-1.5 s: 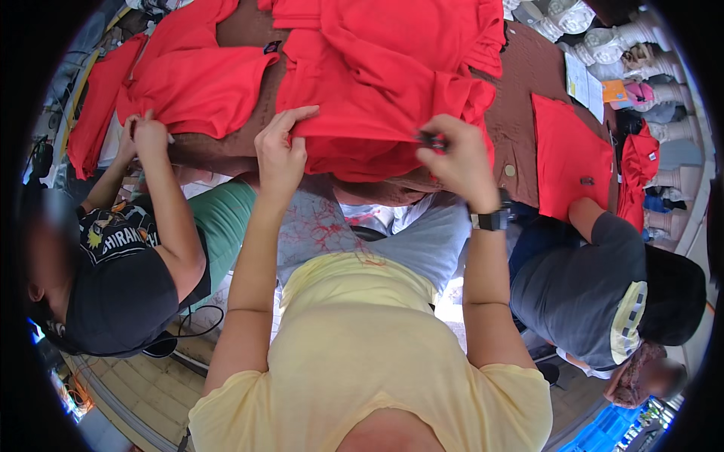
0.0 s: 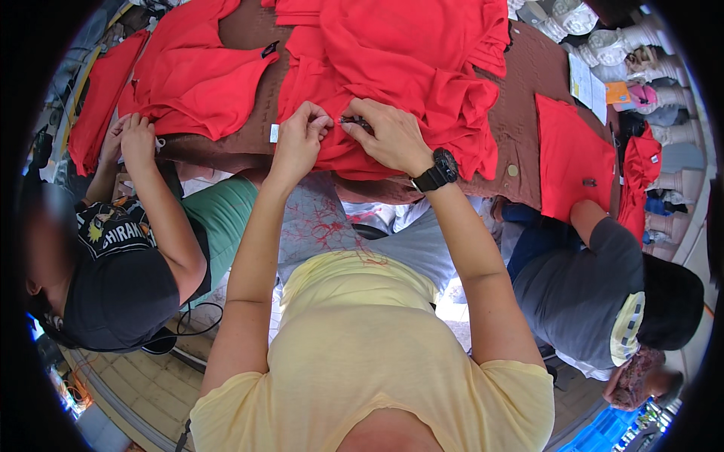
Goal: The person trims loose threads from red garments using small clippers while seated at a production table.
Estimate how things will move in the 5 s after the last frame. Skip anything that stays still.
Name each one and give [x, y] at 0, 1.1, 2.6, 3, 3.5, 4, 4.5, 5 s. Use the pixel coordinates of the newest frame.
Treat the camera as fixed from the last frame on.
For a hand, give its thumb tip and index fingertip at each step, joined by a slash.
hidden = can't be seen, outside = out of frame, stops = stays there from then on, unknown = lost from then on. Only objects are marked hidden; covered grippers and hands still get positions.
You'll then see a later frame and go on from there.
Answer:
small black thread clippers: [355, 121] [389, 118] [370, 124] [358, 115] [356, 117] [398, 91] [435, 66] [440, 84]
left hand: [324, 116]/[326, 121] [302, 100]/[294, 101] [336, 134]/[327, 138] [322, 127]/[326, 130] [323, 124]/[325, 128] [283, 143]/[285, 129] [317, 113]/[317, 113] [303, 215]/[304, 215]
right hand: [349, 126]/[354, 115] [371, 129]/[383, 105] [356, 128]/[361, 107] [349, 121]/[354, 114] [346, 126]/[346, 119] [374, 107]/[386, 89] [416, 64]/[426, 59] [418, 82]/[427, 78]

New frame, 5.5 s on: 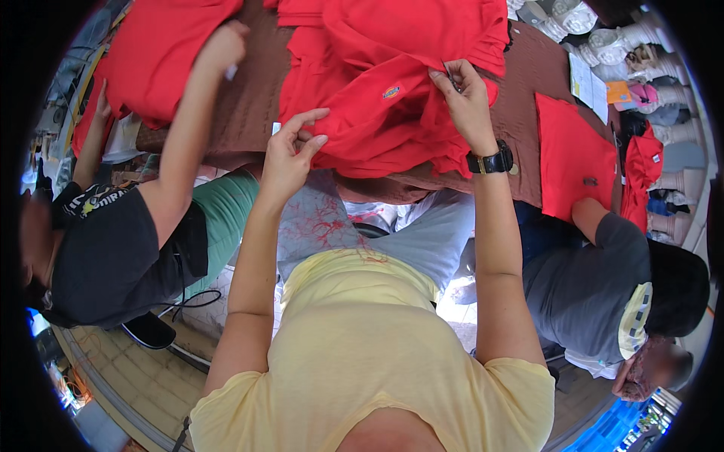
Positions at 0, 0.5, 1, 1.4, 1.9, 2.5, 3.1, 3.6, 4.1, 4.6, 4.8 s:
red shirt: [387, 90] [382, 90] [383, 114] [401, 110] [409, 95] [431, 104] [443, 23] [431, 54] outside outside [452, 18]
small black thread clippers: [455, 79] [432, 99] [479, 171] [474, 133] [465, 94] [484, 73] hidden hidden hidden hidden hidden
left hand: [325, 139]/[325, 114] [336, 122]/[319, 122] [271, 204]/[276, 184] [345, 223]/[364, 211] [339, 217]/[334, 205] [332, 149]/[328, 145] [292, 49]/[347, 25] [255, 11]/[299, 7] outside unknown
right hand: [431, 73]/[437, 74] [396, 102]/[414, 84] [456, 179]/[459, 170] [338, 55]/[335, 48] [446, 90]/[451, 85] [460, 66]/[468, 54] unknown

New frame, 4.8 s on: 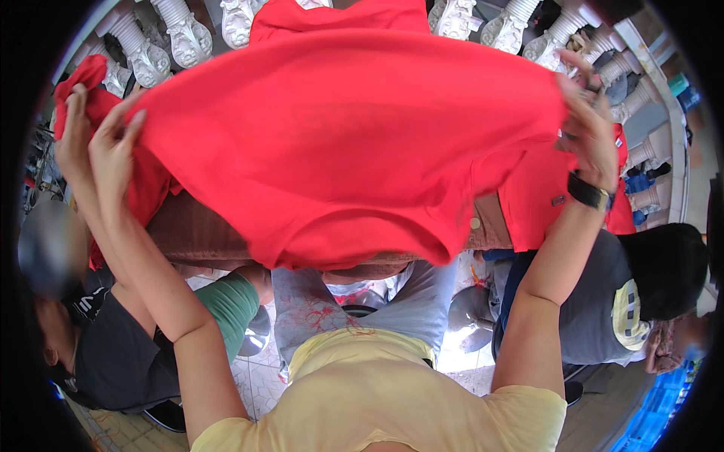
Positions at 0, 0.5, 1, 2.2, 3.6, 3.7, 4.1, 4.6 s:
red shirt: [351, 136] [333, 83] [324, 126] stops
red shirt: [346, 246] [346, 246] [346, 246] [340, 232] [345, 225] [343, 223] [344, 223] [337, 218]
small black thread clippers: hidden hidden [431, 229] [425, 246] [420, 265] [424, 257] [409, 232] [399, 228]
right hand: [548, 72]/[543, 56] [499, 6]/[502, 7] [412, 239]/[435, 234] [410, 231]/[407, 236] [392, 263]/[400, 262] [405, 253]/[413, 249] [393, 222]/[398, 232] [383, 217]/[389, 226]

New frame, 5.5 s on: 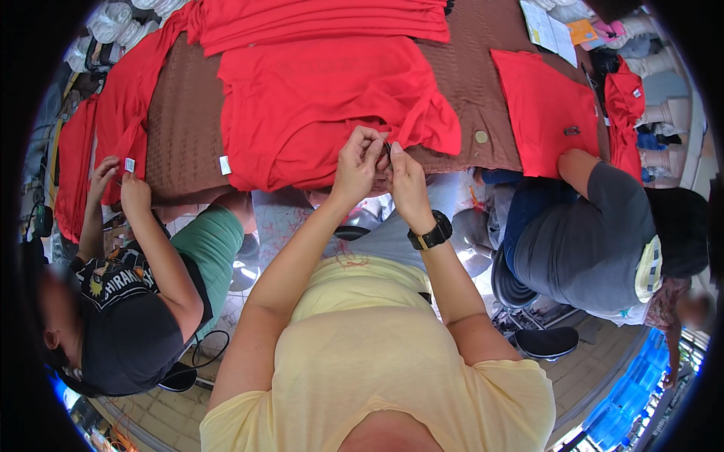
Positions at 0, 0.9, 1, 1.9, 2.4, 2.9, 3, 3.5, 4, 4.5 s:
small black thread clippers: [388, 151] [409, 169] [431, 152] [431, 145] [420, 151] [414, 148] [414, 148] [405, 149] [397, 150] [399, 150]
left hand: [379, 139]/[380, 141] [383, 148]/[380, 149] [389, 155]/[382, 152] [393, 146]/[388, 137] [386, 143]/[384, 142] stops
right hand: [395, 147]/[383, 170] [404, 143]/[399, 166] [407, 143]/[406, 154] [414, 138]/[415, 144] [403, 140]/[407, 137] [403, 139]/[398, 142] [404, 139]/[399, 141] [418, 145]/[404, 151] [401, 147]/[394, 167] [403, 145]/[392, 168]

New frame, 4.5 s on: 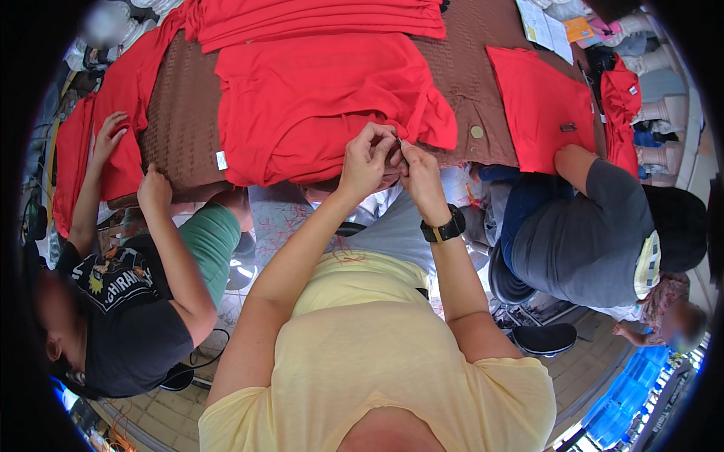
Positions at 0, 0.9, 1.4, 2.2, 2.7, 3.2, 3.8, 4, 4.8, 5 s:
small black thread clippers: [400, 147] [401, 145] [429, 150] [433, 153] [436, 151] [452, 140] [448, 140] [450, 154] [410, 150] [413, 155]
left hand: [389, 138]/[388, 139] [396, 148]/[393, 149] [389, 143]/[391, 127] [386, 162]/[376, 150] [390, 144]/[388, 148] [374, 134]/[372, 137] [384, 144]/[381, 130] [381, 136]/[379, 125] [392, 151]/[390, 140] [391, 148]/[388, 139]
right hand: [404, 143]/[394, 166] [407, 140]/[403, 164] [405, 147]/[420, 136] [412, 147]/[417, 140] [412, 148]/[418, 144] [426, 139]/[431, 126] [424, 137]/[429, 126] [419, 138]/[432, 129] [401, 150]/[404, 140] [400, 148]/[408, 140]

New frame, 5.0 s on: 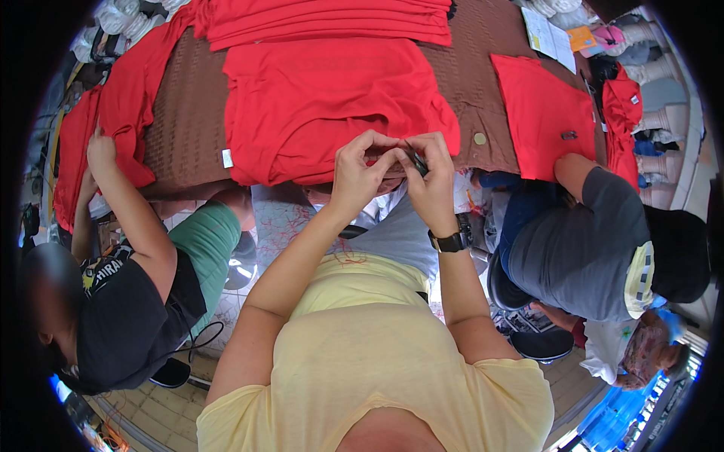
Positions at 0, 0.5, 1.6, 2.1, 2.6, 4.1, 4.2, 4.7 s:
small black thread clippers: [417, 160] [400, 178] [434, 152] [411, 140] [420, 156] [414, 165] [415, 162] [442, 154]
left hand: [395, 152]/[393, 144] [387, 145]/[384, 142] [389, 153]/[384, 141] [384, 146]/[381, 142] [388, 151]/[388, 141] [390, 192]/[386, 189] [387, 208]/[382, 204] [402, 157]/[399, 145]
right hand: [404, 153]/[413, 145] [411, 156]/[384, 176] [415, 152]/[405, 140] [403, 141]/[406, 129] [404, 154]/[409, 144] [414, 157]/[411, 176] [417, 157]/[412, 176] [423, 145]/[426, 131]

